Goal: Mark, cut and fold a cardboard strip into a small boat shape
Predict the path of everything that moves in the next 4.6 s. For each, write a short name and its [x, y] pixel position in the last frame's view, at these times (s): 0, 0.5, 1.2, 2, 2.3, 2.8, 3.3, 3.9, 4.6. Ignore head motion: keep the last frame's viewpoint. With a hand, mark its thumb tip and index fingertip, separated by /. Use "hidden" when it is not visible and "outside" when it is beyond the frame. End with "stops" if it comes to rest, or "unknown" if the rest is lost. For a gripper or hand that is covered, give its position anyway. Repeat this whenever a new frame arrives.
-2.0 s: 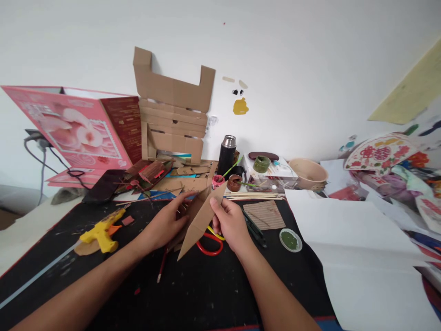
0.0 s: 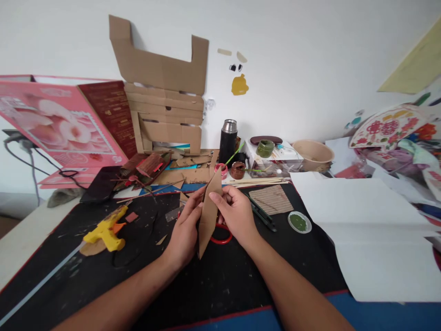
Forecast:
brown cardboard boat pieces: [209, 213] [209, 215] [211, 220] [206, 212] [204, 214] [203, 212] [202, 209] [201, 213] [199, 217]
left hand: [204, 202]/[205, 188] [201, 202]/[203, 187] [202, 204]/[206, 189] [205, 198]/[207, 189] [205, 199]/[207, 188] [208, 200]/[208, 187] [208, 200]/[208, 181] [209, 210]/[213, 188] [201, 198]/[206, 183]
right hand: [209, 191]/[216, 200] [211, 192]/[222, 204] [212, 190]/[211, 201] [212, 192]/[211, 201] [206, 193]/[211, 202] [208, 193]/[214, 206] [208, 194]/[212, 205] [208, 202]/[210, 209] [208, 200]/[210, 209]

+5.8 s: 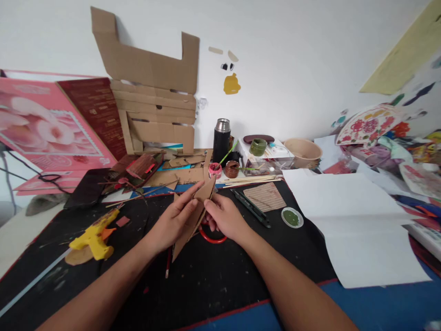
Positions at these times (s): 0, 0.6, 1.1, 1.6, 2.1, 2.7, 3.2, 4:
brown cardboard boat pieces: [194, 217] [193, 217] [190, 224] [192, 227] [207, 196] [202, 190] [200, 191] [189, 193]
left hand: [201, 198]/[204, 182] [201, 200]/[203, 183] [201, 199]/[201, 190] [205, 202]/[206, 193] [205, 203]/[201, 195] [189, 189]/[190, 185] [190, 190]/[189, 190] [172, 183]/[172, 188]
right hand: [202, 202]/[203, 209] [198, 200]/[198, 207] [197, 201]/[197, 210] [200, 201]/[199, 205] [219, 183]/[226, 194] [212, 186]/[222, 204] [209, 190]/[218, 205] [202, 192]/[208, 207]

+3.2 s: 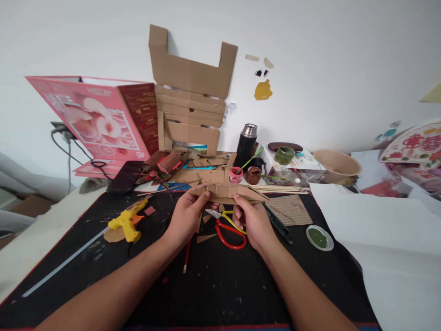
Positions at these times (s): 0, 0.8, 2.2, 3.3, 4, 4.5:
brown cardboard boat pieces: [223, 193] [213, 194] [217, 195] stops
left hand: [215, 191]/[212, 191] [199, 182]/[196, 186] [209, 188]/[206, 188] [211, 190]/[209, 183] [211, 192]/[209, 187] [214, 193]/[211, 187]
right hand: [232, 194]/[239, 210] [227, 195]/[229, 211] [228, 195]/[233, 213] [230, 196]/[236, 215] [231, 192]/[245, 218] [230, 193]/[237, 214]

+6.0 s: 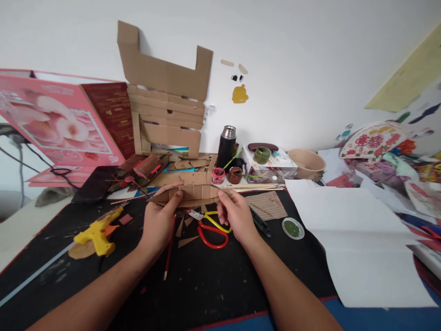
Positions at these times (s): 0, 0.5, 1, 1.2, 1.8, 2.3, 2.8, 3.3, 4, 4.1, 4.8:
brown cardboard boat pieces: [197, 195] [196, 194] [194, 194] [194, 194] [188, 188] [176, 211] [193, 243] [192, 242] [190, 243] stops
left hand: [185, 190]/[183, 185] [185, 188]/[182, 185] [180, 187]/[177, 184] [184, 190]/[175, 186] [174, 182]/[175, 177] [153, 176]/[181, 182] [197, 196]/[208, 223] [202, 197]/[211, 223] [202, 197]/[212, 220] [202, 197]/[213, 219] [202, 198]/[208, 225]
right hand: [217, 190]/[216, 199] [216, 191]/[216, 200] [215, 191]/[216, 203] [215, 192]/[216, 203] [209, 195]/[214, 210] [189, 224]/[202, 239] [213, 191]/[214, 200] [213, 193]/[215, 196] [212, 196]/[214, 200] stops

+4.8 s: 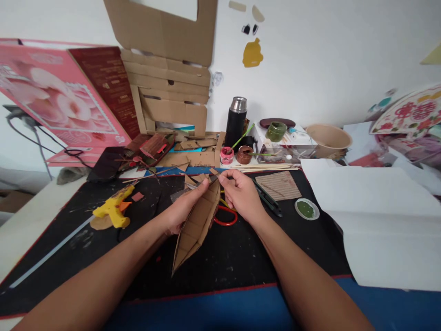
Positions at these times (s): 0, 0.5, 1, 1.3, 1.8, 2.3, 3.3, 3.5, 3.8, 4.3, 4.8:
brown cardboard boat pieces: [197, 222] [199, 221] [199, 222] [197, 220] [199, 221] [201, 224] [194, 216] [196, 199] [195, 170] [184, 173] [182, 174]
left hand: [209, 177]/[217, 204] [209, 176]/[218, 202] [212, 178]/[221, 195] [210, 175]/[221, 192] [209, 176]/[219, 199] unknown
right hand: [217, 175]/[221, 181] [218, 174]/[221, 179] [216, 176]/[221, 182] [210, 181]/[217, 185] [218, 173]/[223, 177] [215, 177]/[219, 180] [221, 174]/[225, 180] [231, 170]/[234, 175] [232, 169]/[237, 175] [219, 173]/[223, 181] [211, 175]/[215, 191]

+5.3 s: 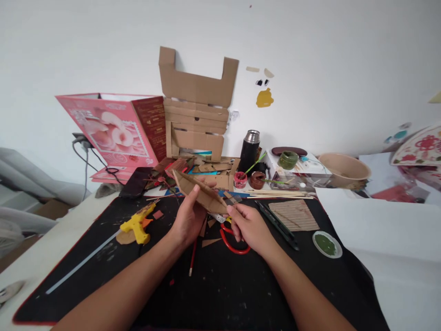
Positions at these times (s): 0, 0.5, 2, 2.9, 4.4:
brown cardboard boat pieces: [201, 194] [204, 207] [219, 235] stops
left hand: [202, 184]/[206, 180] [194, 181]/[214, 185] [226, 203]/[233, 239] [227, 202]/[234, 233] [225, 200]/[235, 235]
right hand: [224, 204]/[228, 221] [221, 209]/[225, 223] [242, 194]/[239, 197] [245, 192]/[241, 202] [239, 195]/[241, 207]

